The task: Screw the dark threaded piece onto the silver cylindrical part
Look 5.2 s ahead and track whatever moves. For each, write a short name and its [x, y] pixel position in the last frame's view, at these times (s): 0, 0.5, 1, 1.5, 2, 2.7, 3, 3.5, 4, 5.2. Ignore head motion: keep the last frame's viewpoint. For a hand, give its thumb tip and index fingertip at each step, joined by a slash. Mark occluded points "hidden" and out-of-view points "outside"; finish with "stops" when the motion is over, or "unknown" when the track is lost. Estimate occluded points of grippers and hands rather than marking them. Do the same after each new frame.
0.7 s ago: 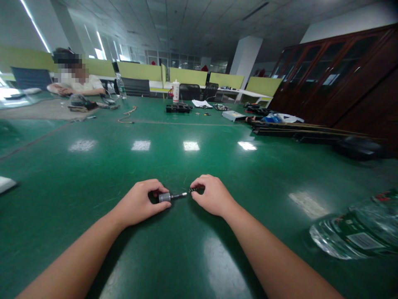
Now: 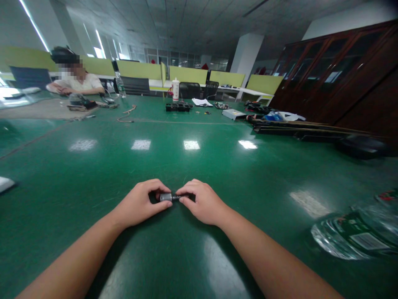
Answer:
dark threaded piece: [187, 196] [185, 198] [186, 198] [188, 197] [188, 197] [192, 193] [195, 191] [195, 191] [187, 196] [185, 197]
right hand: [181, 199]/[175, 197] [178, 204]/[174, 200] [180, 203]/[175, 200] [182, 202]/[177, 199] [181, 203]/[178, 199] [185, 198]/[182, 195] [189, 194]/[186, 192] [189, 194]/[187, 192] [180, 201]/[176, 197] [179, 201]/[174, 199]

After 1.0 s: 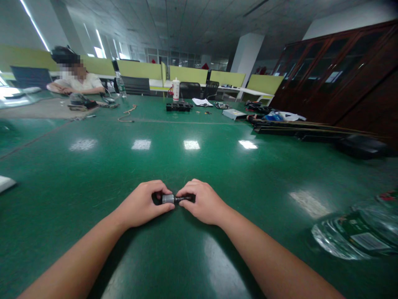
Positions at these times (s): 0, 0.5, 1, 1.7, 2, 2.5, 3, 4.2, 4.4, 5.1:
dark threaded piece: [187, 198] [188, 196] [189, 196] [193, 192] [195, 190] [195, 190] [188, 196] [186, 197] [187, 197] [191, 195]
right hand: [180, 203]/[176, 200] [183, 202]/[178, 199] [181, 202]/[179, 199] [186, 198]/[183, 195] [190, 194]/[187, 192] [190, 194]/[187, 191] [181, 200]/[176, 197] [180, 201]/[175, 199] [181, 200]/[176, 198] [184, 200]/[178, 198]

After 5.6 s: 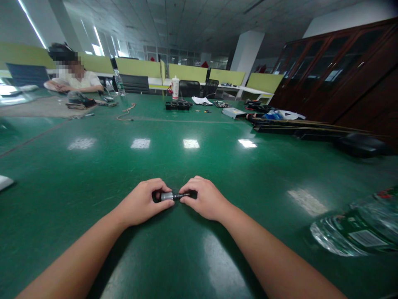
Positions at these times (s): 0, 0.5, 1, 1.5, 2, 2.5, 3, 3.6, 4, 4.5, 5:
dark threaded piece: [190, 194] [193, 191] [199, 187] [189, 192] [186, 194] [186, 194] [186, 196] [184, 197] [186, 197] [191, 195] [194, 192]
right hand: [181, 200]/[179, 196] [185, 197]/[182, 194] [193, 191]/[190, 187] [183, 199]/[178, 188] [181, 198]/[175, 193] [179, 199]/[174, 192] [178, 200]/[174, 197] [177, 202]/[173, 198] [179, 201]/[175, 198] [184, 201]/[179, 198] [187, 198]/[184, 195]

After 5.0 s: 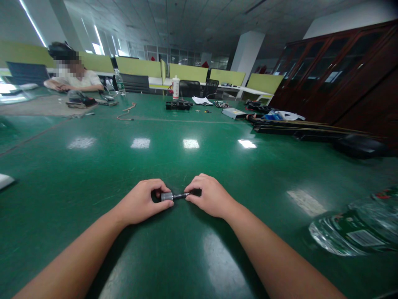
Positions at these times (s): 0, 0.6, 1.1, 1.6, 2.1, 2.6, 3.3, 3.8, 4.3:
dark threaded piece: [194, 192] [197, 190] [185, 195] [185, 196] [185, 197] [189, 195] [190, 194] [192, 192] [194, 191]
right hand: [187, 198]/[185, 195] [190, 195]/[187, 192] [180, 200]/[175, 196] [178, 200]/[174, 197] [177, 202]/[174, 198] [182, 200]/[178, 198] [183, 200]/[179, 197] [185, 197]/[182, 194] [187, 196]/[184, 193]

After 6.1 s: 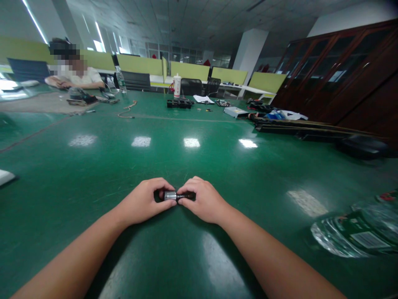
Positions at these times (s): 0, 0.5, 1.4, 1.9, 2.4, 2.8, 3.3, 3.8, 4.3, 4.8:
dark threaded piece: [187, 195] [188, 195] [191, 193] [194, 191] [195, 189] [195, 189] [196, 188] [188, 192] [187, 196] [187, 196]
left hand: [174, 202]/[175, 195] [173, 204]/[170, 198] [171, 203]/[169, 196] [170, 201]/[168, 194] [168, 201]/[166, 194] [168, 200]/[166, 193] [168, 200]/[165, 193] [173, 202]/[172, 195] stops
right hand: [179, 201]/[176, 197] [180, 201]/[177, 198] [183, 198]/[180, 195] [186, 195]/[183, 193] [188, 194]/[185, 191] [188, 193]/[185, 190] [189, 192]/[186, 190] [180, 198]/[176, 191] [179, 201]/[174, 196] [181, 199]/[175, 196]

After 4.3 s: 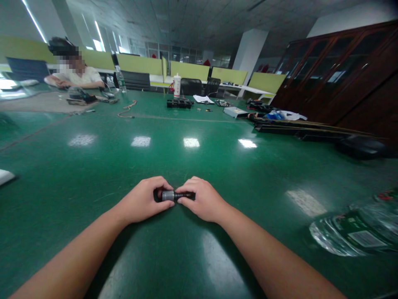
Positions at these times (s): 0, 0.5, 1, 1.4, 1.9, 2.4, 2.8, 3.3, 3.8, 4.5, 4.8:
dark threaded piece: [187, 195] [187, 195] [187, 195] [190, 192] [192, 191] [193, 190] [199, 184] [187, 195] stops
right hand: [179, 200]/[174, 196] [181, 199]/[174, 196] [179, 201]/[176, 196] [182, 197]/[179, 194] [184, 195]/[181, 192] [186, 194]/[183, 191] [194, 187]/[191, 184] [180, 201]/[176, 195] stops

